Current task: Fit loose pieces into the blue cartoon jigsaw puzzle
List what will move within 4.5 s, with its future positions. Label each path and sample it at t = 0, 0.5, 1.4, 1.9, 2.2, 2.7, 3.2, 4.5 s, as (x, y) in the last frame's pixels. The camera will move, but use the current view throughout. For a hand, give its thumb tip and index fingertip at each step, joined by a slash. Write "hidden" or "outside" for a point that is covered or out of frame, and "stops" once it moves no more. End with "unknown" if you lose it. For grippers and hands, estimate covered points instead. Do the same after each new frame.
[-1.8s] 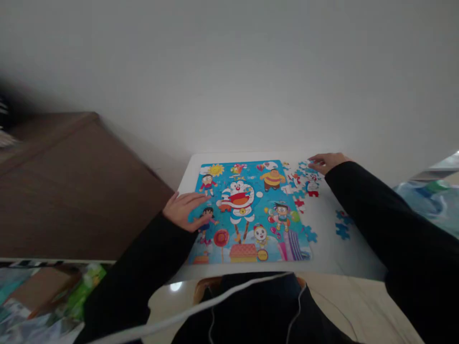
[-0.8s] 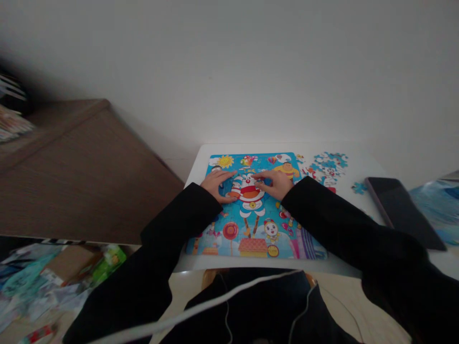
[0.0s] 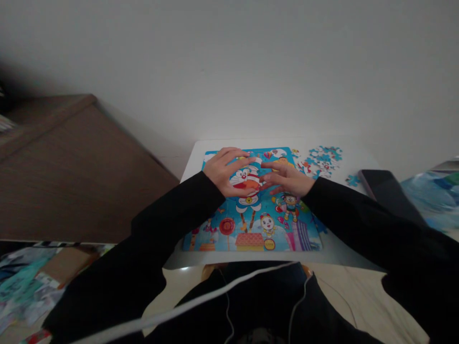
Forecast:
joined white, blue and orange puzzle section: (251, 181) (299, 186) (252, 189) (280, 192) (331, 196) (332, 204) stops
puzzle piece with yellow bell: (295, 152) (295, 152) (295, 152) (295, 152) (295, 152) (296, 149) (296, 148) (256, 199)
left hand: (255, 188)/(256, 160) (239, 186)/(239, 160) (256, 182)/(250, 186) (250, 183)/(249, 184) (250, 185)/(250, 185) (233, 167)/(234, 171) (230, 165)/(231, 168) (252, 204)/(253, 201)
right hand: (259, 178)/(254, 167) (302, 191)/(299, 182) (257, 190)/(254, 181) (284, 192)/(278, 177) (337, 198)/(332, 183) (295, 156)/(293, 145) (295, 153)/(297, 140) (265, 197)/(260, 198)

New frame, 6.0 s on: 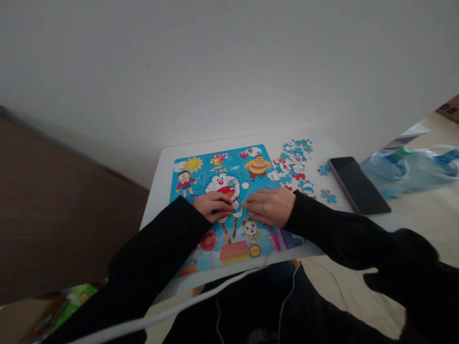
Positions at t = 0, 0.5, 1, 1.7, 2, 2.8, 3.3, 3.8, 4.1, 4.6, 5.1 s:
puzzle piece with cartoon eyes: hidden (301, 158) (288, 155) (222, 179) stops
left hand: (232, 212)/(234, 211) (231, 212)/(236, 209) (216, 191)/(215, 188) (214, 188)/(217, 185) (215, 187)/(216, 183) (217, 189)/(218, 182) (214, 188)/(215, 183) (212, 187)/(214, 180) (212, 187)/(214, 180) (213, 187)/(216, 181) (215, 189)/(218, 184)
right hand: (247, 213)/(243, 209) (302, 154)/(298, 151) (286, 161)/(285, 154) (222, 182)/(219, 174) (223, 182)/(222, 177) (226, 175)/(224, 175) (226, 180)/(223, 174) stops

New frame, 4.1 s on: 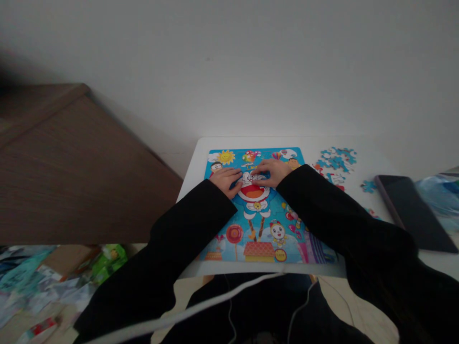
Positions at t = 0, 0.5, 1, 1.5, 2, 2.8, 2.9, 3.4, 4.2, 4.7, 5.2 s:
joined white, blue and orange puzzle section: (386, 214) (386, 214) (386, 214) (386, 214) (386, 214) (386, 214) (386, 214) (386, 214) (386, 214) (399, 207) hidden
right hand: (253, 182)/(251, 175) (252, 181)/(250, 175) (253, 180)/(252, 173) (253, 179)/(254, 171) (253, 179)/(253, 173) (253, 177)/(254, 173) (253, 177)/(254, 173) (283, 150)/(278, 148) (344, 191)/(335, 175) (352, 207)/(342, 190) (322, 208)/(312, 193)

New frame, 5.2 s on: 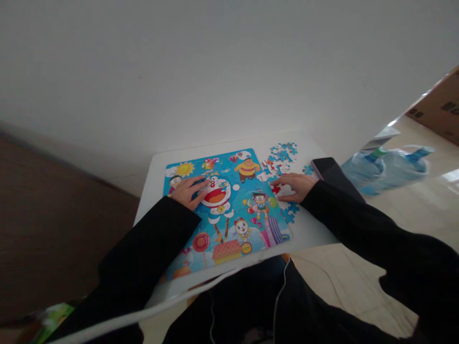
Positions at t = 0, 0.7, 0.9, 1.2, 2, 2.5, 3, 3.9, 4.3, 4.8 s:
red and white puzzle piece: (276, 188) (250, 195) (250, 193) (250, 193) (218, 196) (218, 196) (219, 196) (218, 191) (214, 195) (214, 195)
left hand: (206, 191)/(208, 182) (207, 191)/(209, 181) (207, 191)/(209, 182) (206, 191)/(209, 182) (189, 189)/(187, 197) (186, 193)/(180, 203) (192, 193)/(188, 201) (212, 201)/(214, 194) (212, 199)/(211, 190) (214, 201)/(213, 189)
right hand: (279, 197)/(270, 186) (248, 198)/(248, 195) (249, 192)/(247, 190) (249, 194)/(247, 190) (222, 194)/(221, 192) (224, 196)/(222, 195) (224, 195)/(223, 194) (224, 193)/(225, 193) (221, 197)/(217, 196) (218, 198)/(213, 193)

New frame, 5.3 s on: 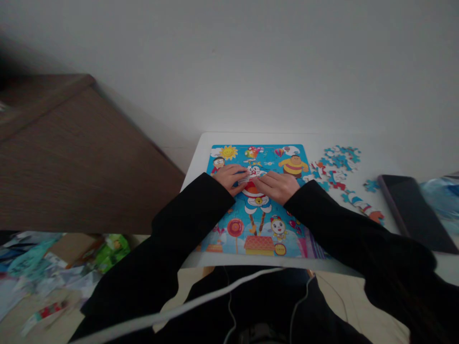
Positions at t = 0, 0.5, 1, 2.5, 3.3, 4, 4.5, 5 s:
blue puzzle piece with yellow mark: hidden hidden hidden (267, 175) (264, 165) (252, 164) stops
right hand: (257, 182)/(256, 182) (255, 183)/(254, 185) (255, 185)/(251, 183) (266, 180)/(267, 171) (263, 167)/(266, 163) (256, 164)/(253, 161) (254, 167)/(249, 156) (256, 158)/(261, 153)

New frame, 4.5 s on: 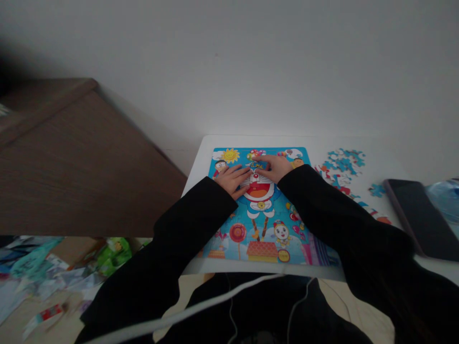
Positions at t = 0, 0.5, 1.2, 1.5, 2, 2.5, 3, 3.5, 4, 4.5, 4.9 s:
right hand: (256, 170)/(251, 159) (259, 162)/(263, 156) (258, 170)/(255, 163) (257, 169)/(255, 162) (258, 166)/(258, 157) (257, 170)/(255, 163) (256, 168)/(257, 162) (263, 164)/(262, 159) (262, 168)/(261, 158) (266, 162)/(263, 156) (263, 162)/(263, 157)

